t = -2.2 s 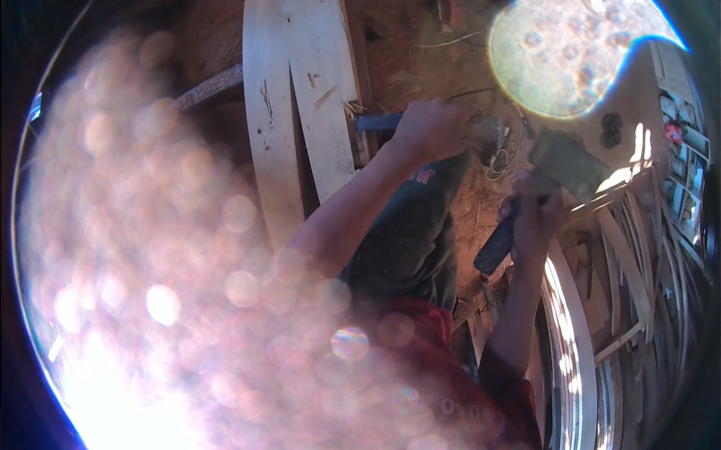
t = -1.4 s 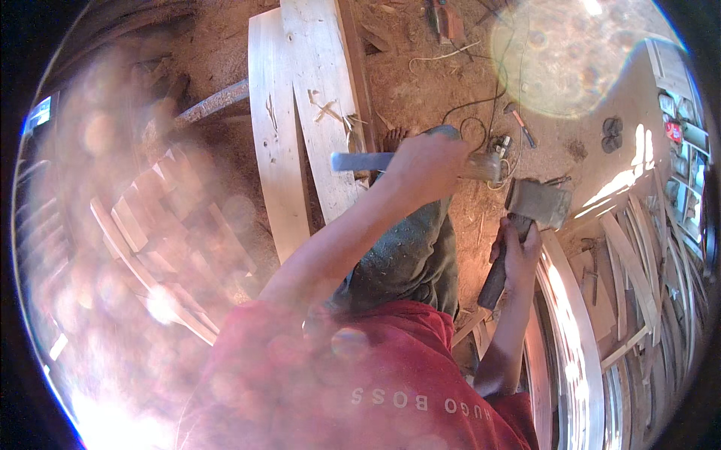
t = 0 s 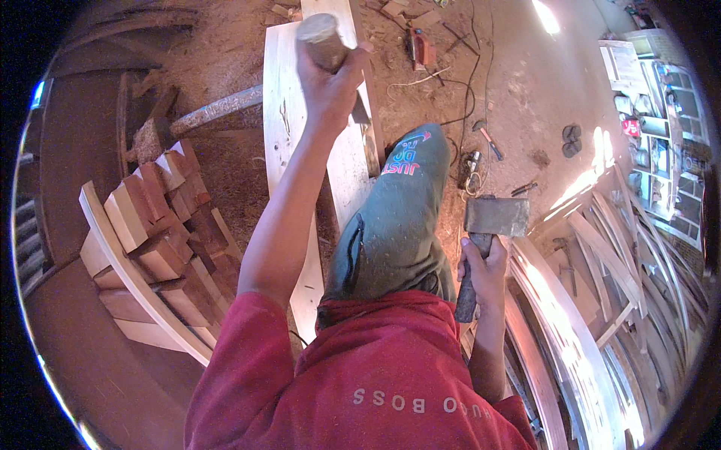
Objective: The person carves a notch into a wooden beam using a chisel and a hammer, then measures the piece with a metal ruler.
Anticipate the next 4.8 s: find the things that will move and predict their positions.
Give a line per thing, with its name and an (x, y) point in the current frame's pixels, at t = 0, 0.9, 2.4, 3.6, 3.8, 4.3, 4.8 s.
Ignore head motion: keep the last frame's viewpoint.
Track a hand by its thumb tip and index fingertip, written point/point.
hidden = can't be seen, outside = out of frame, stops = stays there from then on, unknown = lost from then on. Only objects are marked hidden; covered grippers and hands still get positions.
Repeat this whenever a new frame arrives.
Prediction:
wooden-handled chisel: (336, 70) (344, 79) (341, 108) (342, 103) (349, 171) (440, 157) (422, 138)
heavy block-headed hammer: (484, 242) (470, 242) (393, 123) (509, 213) (505, 224) (522, 227) (527, 202)
left hand: (369, 48)/(339, 39) (366, 60)/(360, 65) (361, 93)/(347, 70) (370, 108)/(357, 103) (382, 164)/(385, 138) (467, 180)/(491, 151) (448, 149)/(455, 130)
right hand: (464, 240)/(472, 243) (447, 246)/(454, 246) (401, 128)/(416, 118) (486, 212)/(490, 220) (488, 221)/(487, 230) (508, 218)/(504, 227) (520, 197)/(517, 205)

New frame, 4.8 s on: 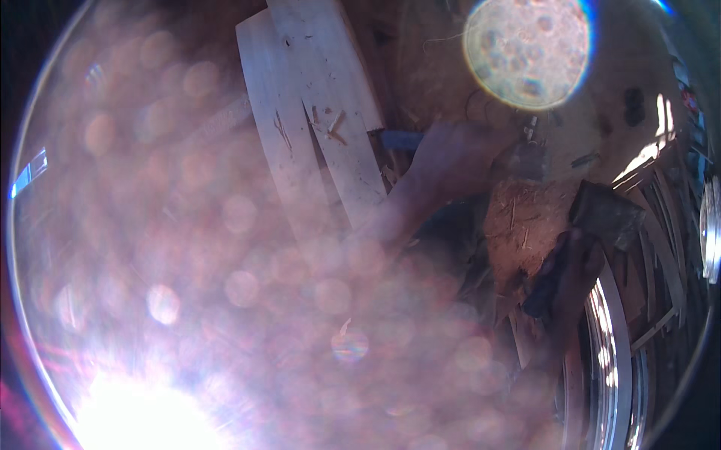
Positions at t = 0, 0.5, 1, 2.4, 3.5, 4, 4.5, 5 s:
wooden-handled chisel: (456, 148) (456, 131) (466, 139) (463, 140) (458, 143) (468, 145) (461, 138) (469, 139)
heavy block-headed hammer: (586, 238) (590, 234) (585, 229) (596, 233) (606, 217) (612, 216) (598, 199) (593, 224)
left hand: (492, 163)/(502, 137) (504, 134)/(507, 117) (513, 144)/(513, 123) (499, 146)/(500, 134) (501, 153)/(506, 126) (508, 154)/(509, 134) (504, 151)/(506, 123) (507, 155)/(511, 137)
right hand: (579, 230)/(574, 239) (584, 227)/(577, 233) (576, 219)/(572, 225) (589, 221)/(584, 227) (599, 198)/(586, 205) (590, 200)/(584, 211) (568, 184)/(568, 199) (582, 209)/(578, 222)

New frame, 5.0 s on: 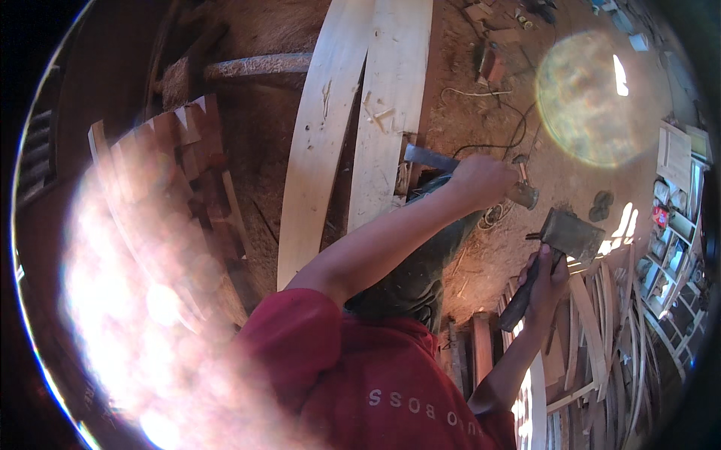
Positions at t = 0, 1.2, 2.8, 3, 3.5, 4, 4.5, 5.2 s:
wooden-handled chisel: (471, 172) (475, 168) (355, 156) (368, 179) (365, 213) (368, 122) (372, 113) (339, 221)
heavy block-headed hammer: (552, 259) (550, 266) (490, 296) (486, 298) (484, 305) (521, 265) (537, 264) (557, 276)
left hand: (496, 193)/(503, 182) (500, 187)/(508, 175) (374, 152)/(398, 137) (382, 179)/(406, 170) (366, 217)/(399, 196) (402, 140)/(377, 115) (395, 122)/(376, 99) (376, 227)/(336, 214)
right hand: (546, 245)/(540, 255) (543, 253)/(536, 261) (484, 284)/(479, 290) (479, 286)/(475, 291) (477, 294)/(474, 300) (513, 257)/(509, 264) (533, 251)/(528, 261) (552, 264)/(549, 270)

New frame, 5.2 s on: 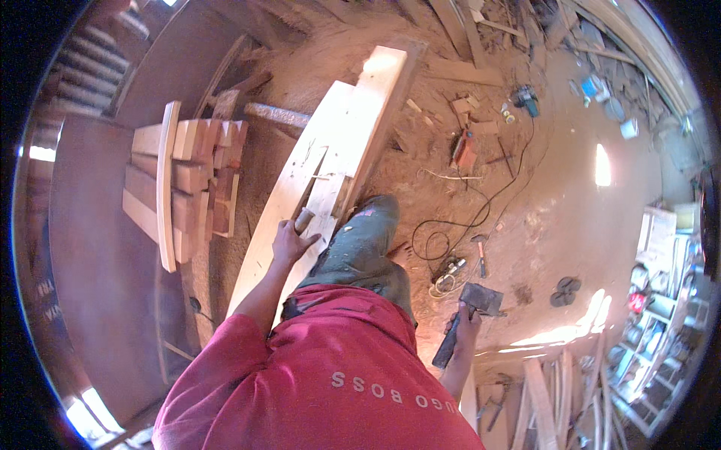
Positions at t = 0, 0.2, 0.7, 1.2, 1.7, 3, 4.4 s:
wooden-handled chisel: (297, 227) (306, 254) (289, 263) (299, 296) (320, 301) (247, 298) (242, 294)
heavy block-headed hammer: (467, 315) (483, 309) (466, 300) (474, 316) (487, 272) (312, 217) (273, 232)
long pale beam with a wide notch: (314, 241) (318, 240) (302, 255) (304, 284) (329, 275) (324, 217) (324, 217)
short board with weathered gray sides: (166, 186) (166, 186) (166, 186) (166, 186) (166, 186) (166, 186) (283, 224)
left hand: (320, 239)/(298, 223) (332, 264)/(304, 238) (310, 269)/(301, 256) (321, 281)/(306, 269) (347, 296)/(329, 267) (258, 290)/(251, 276) (255, 279)/(281, 280)
right hand: (462, 303)/(461, 309) (475, 297)/(475, 304) (455, 302)/(456, 306) (460, 313)/(464, 318) (476, 275)/(481, 282) (308, 235)/(303, 221) (333, 184)/(331, 182)

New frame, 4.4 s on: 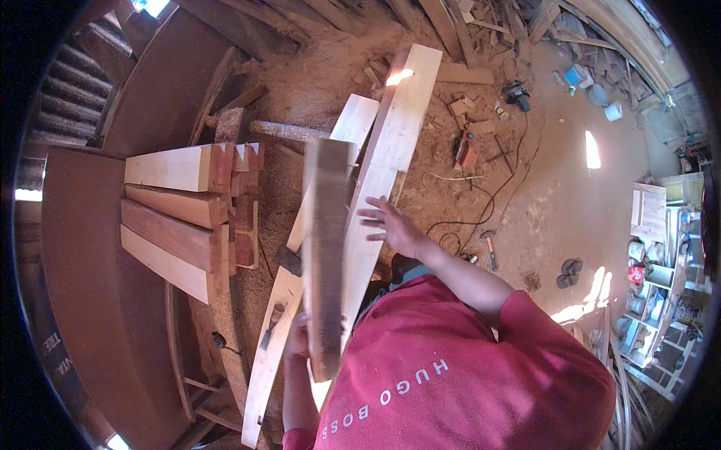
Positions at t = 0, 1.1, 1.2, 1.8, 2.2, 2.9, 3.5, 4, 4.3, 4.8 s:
short board with weathered gray sides: (326, 253) (395, 239) (390, 241) (375, 234) (376, 236) (370, 233) (370, 233) (404, 197) (422, 166) (470, 125)
left hand: (300, 314)/(324, 308) (377, 312)/(367, 291) (379, 316)/(367, 294) (356, 314)/(347, 297) (362, 313)/(354, 301) (359, 312)/(349, 297) (359, 310)/(348, 292) (393, 280)/(358, 263) (377, 272)/(339, 257) (369, 287)/(338, 264)
right hand: (376, 207)/(368, 204) (388, 221)/(406, 219) (384, 222)/(402, 218) (368, 217)/(391, 209) (382, 192)/(383, 205) (377, 189)/(393, 203) (376, 187)/(391, 202) (402, 192)/(398, 191) (423, 184)/(422, 177) (481, 131)/(477, 125)

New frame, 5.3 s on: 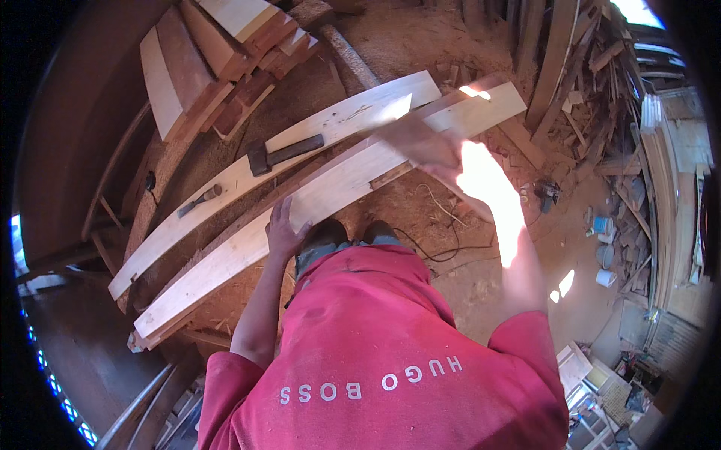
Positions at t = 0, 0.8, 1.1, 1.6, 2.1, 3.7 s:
short board with weathered gray sides: (439, 160) (454, 131) (451, 134) (446, 130) (441, 130) (457, 126)
left hand: (310, 225)/(290, 198) (331, 244)/(319, 207) (332, 246)/(319, 206) (370, 196)/(363, 159) (377, 177)/(370, 150) (507, 226)/(498, 222)
right hand: (435, 171)/(443, 145) (424, 164)/(408, 148) (419, 165)/(405, 147) (406, 156)/(399, 150) (443, 159)/(456, 141) (492, 352)/(491, 352)

